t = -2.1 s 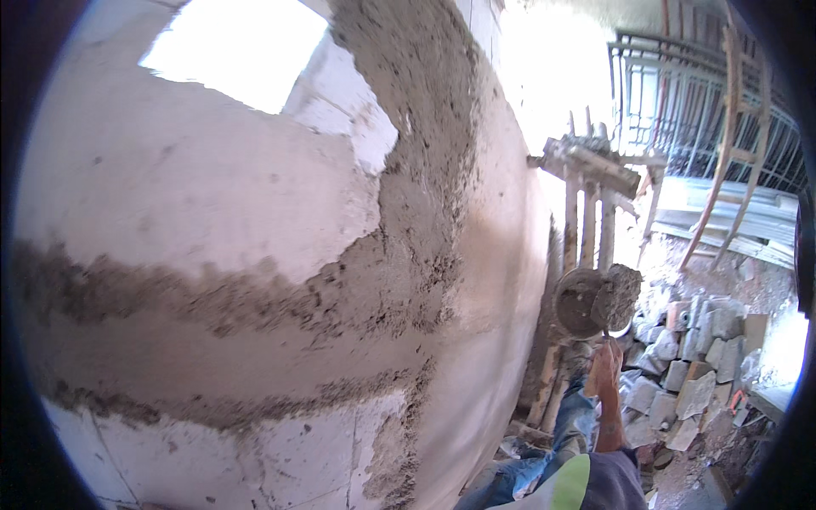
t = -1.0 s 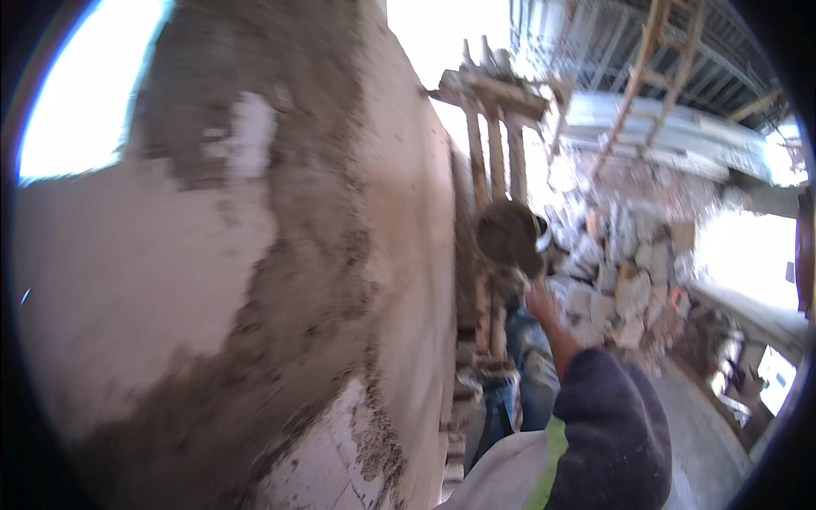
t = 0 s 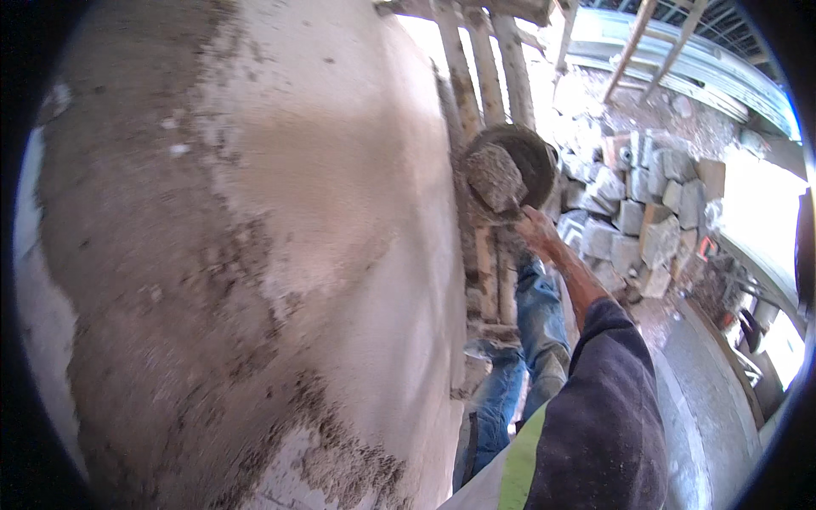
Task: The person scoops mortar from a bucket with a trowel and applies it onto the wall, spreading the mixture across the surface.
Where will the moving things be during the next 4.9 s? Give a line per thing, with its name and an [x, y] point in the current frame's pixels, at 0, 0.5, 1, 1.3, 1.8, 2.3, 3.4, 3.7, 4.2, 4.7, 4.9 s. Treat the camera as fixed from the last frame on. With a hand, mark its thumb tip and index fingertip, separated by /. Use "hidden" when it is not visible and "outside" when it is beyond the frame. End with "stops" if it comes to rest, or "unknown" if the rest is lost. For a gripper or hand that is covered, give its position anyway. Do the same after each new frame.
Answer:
steel trowel with wooden handle: [497, 182] [707, 183] [122, 326] [542, 231] [518, 176] [497, 192] outside [499, 270] [518, 174] [491, 194] [519, 187]
right hand: [520, 227]/[521, 218] [626, 304]/[630, 276] [219, 425]/[203, 399] [551, 290]/[555, 292] [521, 206]/[528, 207] [512, 241]/[514, 228] outside [510, 334]/[514, 326] [522, 204]/[527, 203] [510, 239]/[511, 232] [522, 244]/[520, 238]

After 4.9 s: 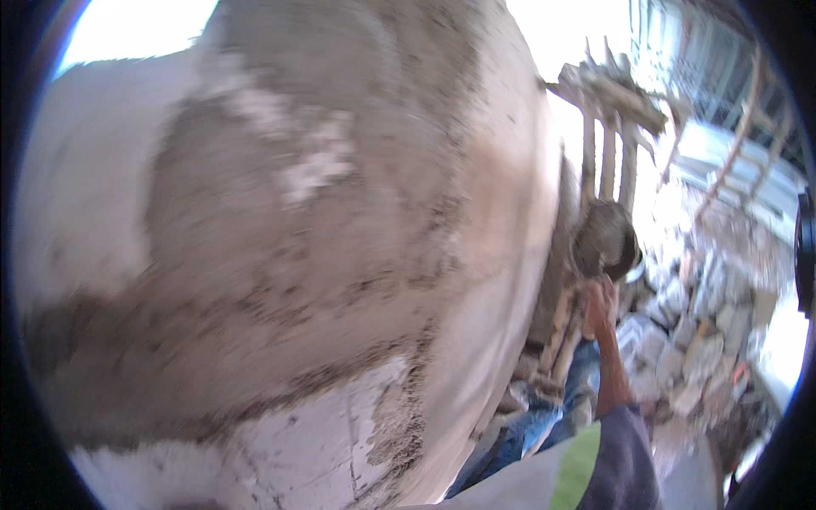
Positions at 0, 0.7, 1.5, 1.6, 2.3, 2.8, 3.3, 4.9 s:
steel trowel with wooden handle: [602, 245] [445, 266] [599, 254] [591, 256] [642, 226] [474, 124] [530, 267] [622, 311]
left hand: [169, 497]/[142, 498] outside/[164, 499] unknown
right hand: [593, 285]/[592, 283] [423, 347]/[436, 332] [598, 279]/[600, 278] [597, 280]/[600, 279] [624, 283]/[618, 280] [471, 247]/[485, 235] [517, 335]/[517, 339] [582, 336]/[607, 329]

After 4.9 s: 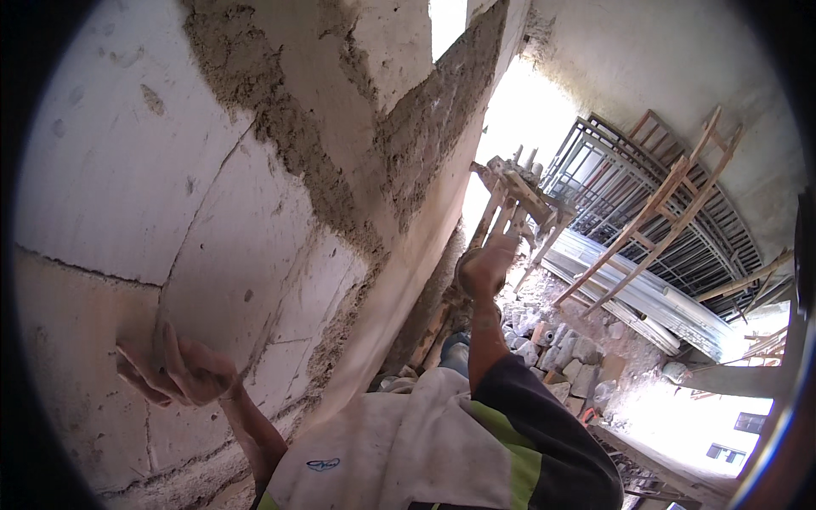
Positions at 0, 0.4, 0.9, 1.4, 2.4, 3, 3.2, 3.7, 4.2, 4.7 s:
steel trowel with wooden handle: [510, 235] [414, 233] [389, 211] [356, 167] [443, 213] [419, 199] [422, 200] [472, 193] [488, 337] [492, 286]
left hand: [183, 353]/[164, 325] [167, 398]/[147, 377] [157, 403]/[138, 391] [168, 408]/[153, 388] [165, 400]/[135, 396] [168, 392]/[124, 396] [172, 392]/[127, 397] [168, 390]/[124, 396] [155, 395]/[124, 395] [224, 304]/[195, 295]
right hand: [493, 243]/[502, 246] [403, 256]/[398, 261] [384, 235]/[376, 242] [381, 204]/[361, 211] [427, 236]/[426, 242] [407, 227]/[402, 234] [424, 233]/[413, 237] [460, 227]/[469, 224] [470, 356]/[470, 357] [495, 302]/[497, 304]

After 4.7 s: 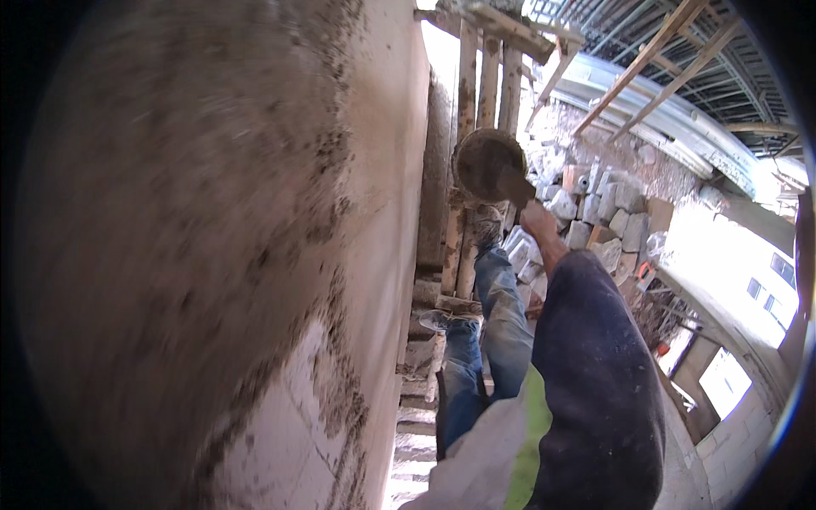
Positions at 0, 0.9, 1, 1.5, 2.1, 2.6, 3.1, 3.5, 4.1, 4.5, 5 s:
steel trowel with wooden handle: [515, 187] [478, 169] [485, 165] [561, 185] [434, 69] [596, 267] [671, 90] [520, 168] [512, 186] [511, 206] [537, 220]
left hand: outside [184, 496]/outside outside unknown
right hand: [526, 211]/[528, 211] [492, 201]/[495, 195] [488, 199]/[489, 196] [545, 220]/[537, 217] [471, 141]/[469, 120] [591, 288]/[595, 285] [610, 147]/[622, 140] [520, 204]/[527, 201] [511, 227]/[517, 226] [505, 243]/[513, 243] [541, 256]/[549, 255]

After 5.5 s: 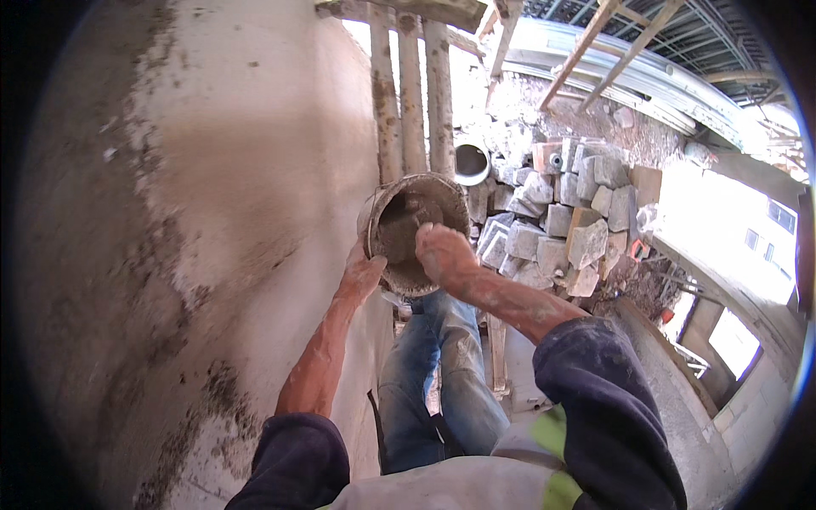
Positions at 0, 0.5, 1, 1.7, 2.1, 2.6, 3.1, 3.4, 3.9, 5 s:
steel trowel with wooden handle: [416, 217] [372, 292] [414, 366] [268, 461] [282, 500] [362, 435] [296, 450] [336, 438] [363, 449] [345, 500]
round mortar-coated bucket: [416, 235] [361, 303] [352, 458] [279, 478] outside outside [288, 504] [270, 502] outside outside
left hand: [382, 259]/[375, 221] [338, 339]/[323, 291] [342, 451]/[300, 398] [286, 485]/[263, 448] [299, 504]/[271, 463] [329, 482]/[300, 450] [302, 477]/[273, 442] [301, 476]/[269, 447] [309, 504]/[263, 460] outside/[275, 479]
right hand: [432, 246]/[433, 241] [423, 311]/[427, 300] [491, 387]/[488, 373] [325, 490]/[329, 503] outside [414, 463]/[400, 427] [356, 482]/[359, 450] [384, 459]/[392, 435] [437, 480]/[443, 449] outside/[407, 508]

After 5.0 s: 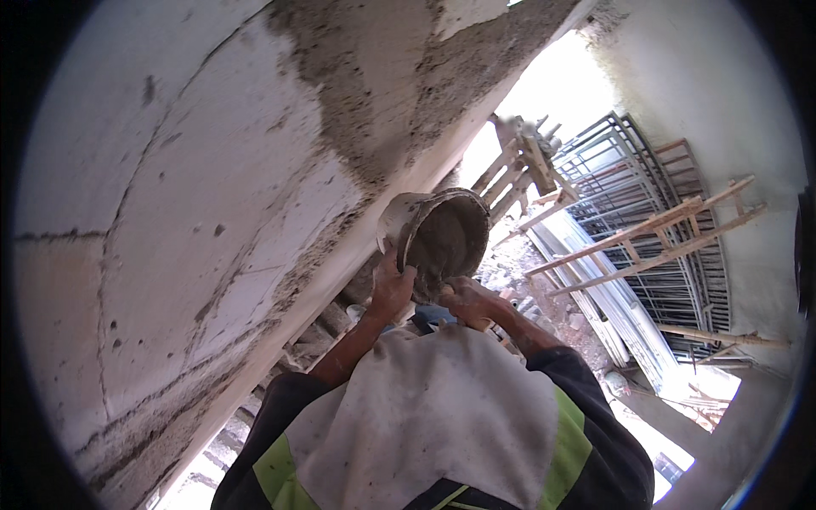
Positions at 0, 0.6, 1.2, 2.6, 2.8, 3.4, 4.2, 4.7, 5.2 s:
steel trowel with wooden handle: [430, 274] [431, 245] [715, 304] [440, 219] [460, 220] [692, 320] [427, 269] [522, 208] [464, 63]
round mortar-coated bucket: [437, 242] [423, 237] [391, 266] [424, 221] [423, 231] [366, 292] [445, 239] [410, 238] [336, 293]
left hand: [413, 270]/[397, 241] [385, 267]/[382, 235] [369, 293]/[355, 269] [389, 257]/[384, 235] [393, 258]/[385, 228] [342, 320]/[332, 297] [416, 263]/[405, 234] [384, 267]/[374, 247] [325, 321]/[321, 312]
right hand: [446, 297]/[453, 299] [446, 302]/[440, 304] [689, 238]/[682, 245] [457, 281]/[456, 276] [465, 283]/[461, 278] [667, 246]/[662, 257] [437, 292]/[434, 285] [512, 274]/[501, 269] [429, 170]/[433, 168]

